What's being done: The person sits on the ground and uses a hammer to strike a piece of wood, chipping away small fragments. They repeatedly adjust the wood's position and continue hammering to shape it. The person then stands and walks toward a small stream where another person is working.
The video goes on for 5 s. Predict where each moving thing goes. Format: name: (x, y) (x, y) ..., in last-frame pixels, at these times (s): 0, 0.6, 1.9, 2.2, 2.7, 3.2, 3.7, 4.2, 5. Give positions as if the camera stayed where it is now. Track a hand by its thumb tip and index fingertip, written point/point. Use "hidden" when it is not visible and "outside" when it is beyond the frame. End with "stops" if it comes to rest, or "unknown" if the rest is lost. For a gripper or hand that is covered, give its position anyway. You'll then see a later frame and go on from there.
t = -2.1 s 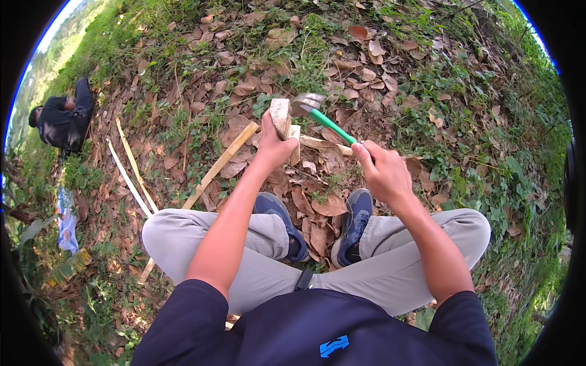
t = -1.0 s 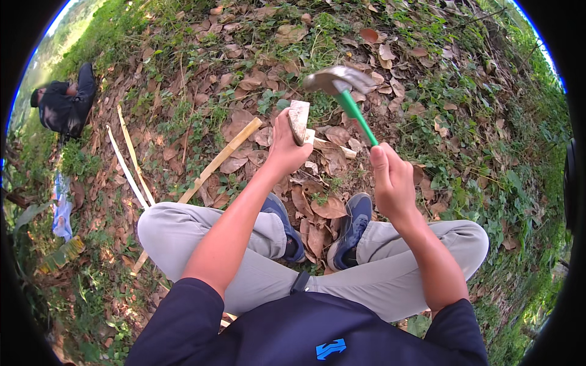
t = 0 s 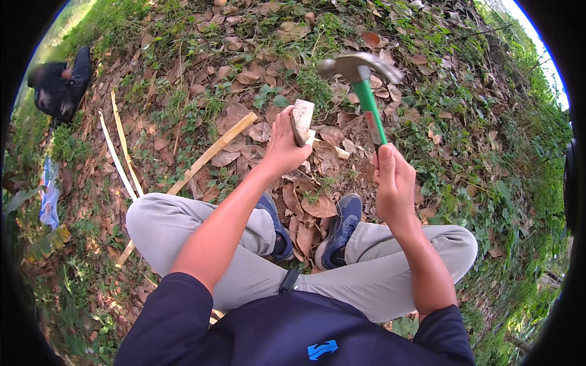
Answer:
green-handled claw hammer: (369, 106) (339, 119) (333, 134) (354, 135) (339, 125) (360, 126) (322, 129) (352, 132) (327, 128)
partly split wood block: (302, 124) (302, 124) (291, 117) (297, 119) (284, 115) (294, 115) (296, 126) (291, 117) (283, 116)
left hand: (307, 143)/(294, 105) (305, 144)/(291, 105) (300, 135)/(279, 101) (305, 140)/(283, 101) (296, 133)/(272, 99) (302, 136)/(280, 101) (300, 140)/(281, 103) (299, 135)/(281, 101) (296, 134)/(277, 100)
right hand: (382, 147)/(374, 163) (366, 149)/(368, 168) (352, 164)/(355, 179) (366, 164)/(366, 179) (361, 156)/(365, 169) (368, 162)/(362, 181) (354, 163)/(357, 176) (365, 167)/(361, 179) (347, 158)/(346, 173)

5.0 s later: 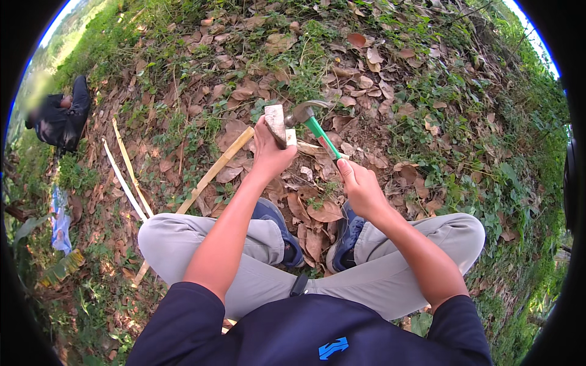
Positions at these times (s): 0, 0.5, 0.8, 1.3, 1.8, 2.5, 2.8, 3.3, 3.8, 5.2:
green-handled claw hammer: (320, 135) (351, 109) (315, 145) (316, 152) (363, 122) (364, 129) (363, 129) (364, 130) (361, 133) (331, 141)
left hand: (292, 143)/(270, 113) (294, 145)/(271, 114) (289, 144)/(274, 114) (289, 143)/(264, 113) (289, 141)/(260, 105) (289, 145)/(270, 107) (297, 141)/(276, 104) (277, 128)/(277, 104) (276, 130)/(279, 103) (274, 124)/(276, 104)
right hand: (342, 161)/(344, 176) (366, 150)/(363, 166) (345, 173)/(349, 181) (343, 174)/(348, 183) (374, 148)/(366, 171) (371, 149)/(366, 172) (370, 150)/(365, 173) (370, 151)/(365, 174) (367, 152)/(363, 174) (346, 166)/(355, 185)

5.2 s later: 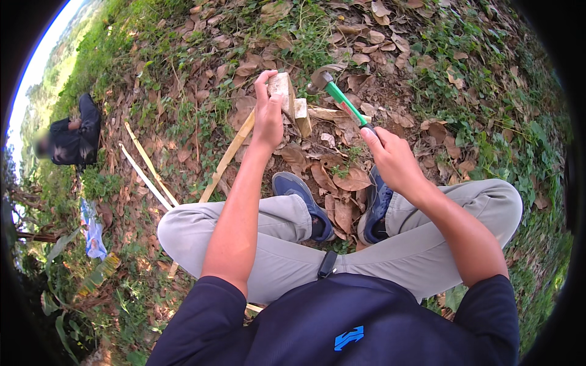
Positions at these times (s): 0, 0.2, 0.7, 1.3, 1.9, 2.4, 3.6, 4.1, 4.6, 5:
green-handled claw hammer: (344, 103) (332, 113) (357, 83) (335, 108) (335, 106) (337, 116) (319, 117) (325, 120) (342, 84) (332, 115)
partly split wood block: (287, 100) (286, 99) (281, 96) (284, 101) (281, 102) (284, 107) (280, 110) (287, 109) (280, 108) (288, 108)
left hand: (277, 94)/(276, 72) (274, 91)/(273, 70) (265, 93)/(268, 75) (264, 93)/(276, 83) (266, 92)/(271, 82) (266, 92)/(269, 85) (253, 95)/(267, 88) (255, 92)/(267, 86) (250, 90)/(259, 87) (256, 89)/(263, 83)
right hand: (365, 130)/(378, 150) (361, 138)/(374, 151) (368, 128)/(376, 138) (361, 135)/(370, 142) (361, 131)/(373, 138) (359, 137)/(373, 142) (350, 142)/(363, 145) (352, 144)/(365, 148) (352, 133)/(364, 138) (354, 139)/(366, 146)

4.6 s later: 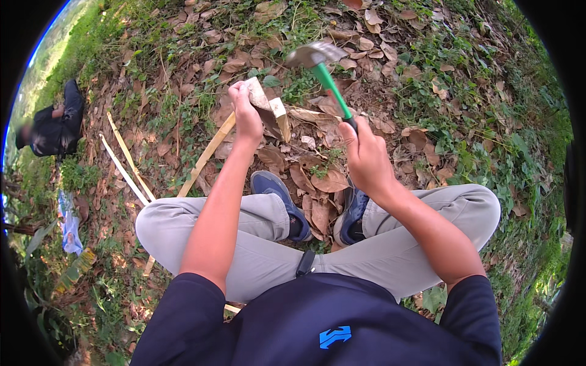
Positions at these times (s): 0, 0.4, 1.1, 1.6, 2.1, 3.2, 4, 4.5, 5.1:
green-handled claw hammer: (331, 88) (320, 117) (345, 89) (320, 116) (334, 87) (353, 91) (338, 88) (340, 99) (332, 97)
left hand: (240, 87)/(248, 84) (246, 86)/(253, 81) (252, 86)/(265, 81) (250, 89)/(263, 87) (253, 92)/(262, 85) (252, 91)/(265, 83) (244, 102)/(244, 96) (246, 102)/(253, 96) (234, 99)/(247, 90)
right hand: (338, 135)/(348, 141) (340, 141)/(350, 149) (360, 121)/(355, 143) (346, 132)/(351, 154) (353, 124)/(356, 147) (363, 128)/(362, 150) (354, 123)/(357, 148) (349, 132)/(348, 157) (345, 137)/(347, 152)

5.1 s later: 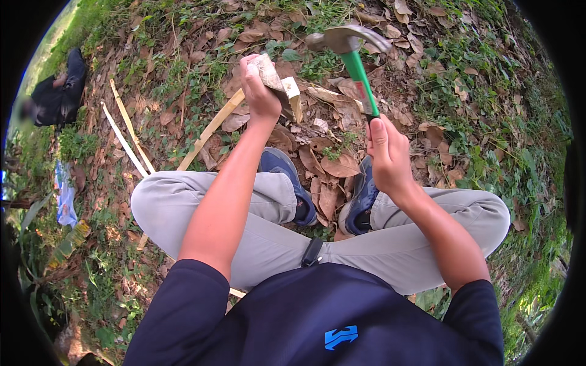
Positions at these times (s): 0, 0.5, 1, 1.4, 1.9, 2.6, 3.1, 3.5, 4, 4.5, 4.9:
green-handled claw hammer: (360, 78) (333, 115) (343, 95) (352, 86) (351, 88) (375, 73) (382, 66) (354, 77) (350, 82) (350, 89) (357, 81)
partly split wood block: (277, 85) (278, 82) (274, 86) (279, 82) (282, 74) (297, 73) (302, 73) (294, 73) (297, 72) stops
left hand: (250, 67)/(264, 60) (247, 61)/(263, 55) (238, 57)/(251, 52) (268, 51)/(257, 45) (298, 70)/(268, 41) (306, 72)/(284, 42) (309, 74)/(289, 43) (303, 71)/(282, 42) (301, 70)/(286, 43) (307, 74)/(292, 45) (305, 72)/(289, 43)
right hand: (371, 122)/(368, 139) (358, 136)/(366, 140) (363, 123)/(367, 132) (370, 116)/(371, 130) (370, 116)/(371, 133) (389, 108)/(376, 128) (392, 99)/(382, 121) (377, 114)/(378, 120) (372, 115)/(376, 124) (373, 120)/(375, 123) (373, 111)/(376, 119)

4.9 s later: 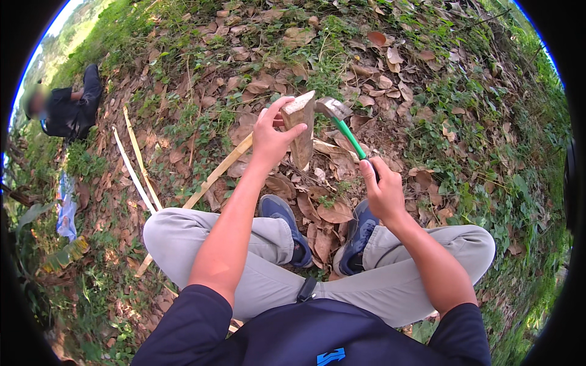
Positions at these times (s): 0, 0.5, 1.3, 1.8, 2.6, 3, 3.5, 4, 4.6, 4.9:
green-handled claw hammer: (349, 135) (386, 165) (381, 170) (375, 164) (351, 136) (357, 134) (334, 153) (339, 139) (328, 154) (333, 155)
partly split wood block: (300, 125) (308, 128) (326, 131) (322, 129) (299, 135) (300, 136) (295, 142) (292, 140) (295, 141) (296, 142)
left hand: (305, 127)/(292, 99) (310, 130)/(296, 106) (319, 140)/(317, 110) (305, 133)/(312, 105) (276, 106)/(276, 108) (281, 108)/(281, 109) (272, 116)/(269, 104) (269, 118)/(268, 109) (274, 113)/(285, 111) (278, 114)/(290, 112)
right hand: (363, 162)/(366, 168) (379, 167)/(380, 178) (371, 176)/(373, 179) (363, 177)/(369, 185) (356, 172)/(357, 183) (357, 173)/(357, 185) (347, 179)/(351, 191) (348, 178)/(353, 187) (353, 185)/(364, 187) (357, 184)/(369, 190)

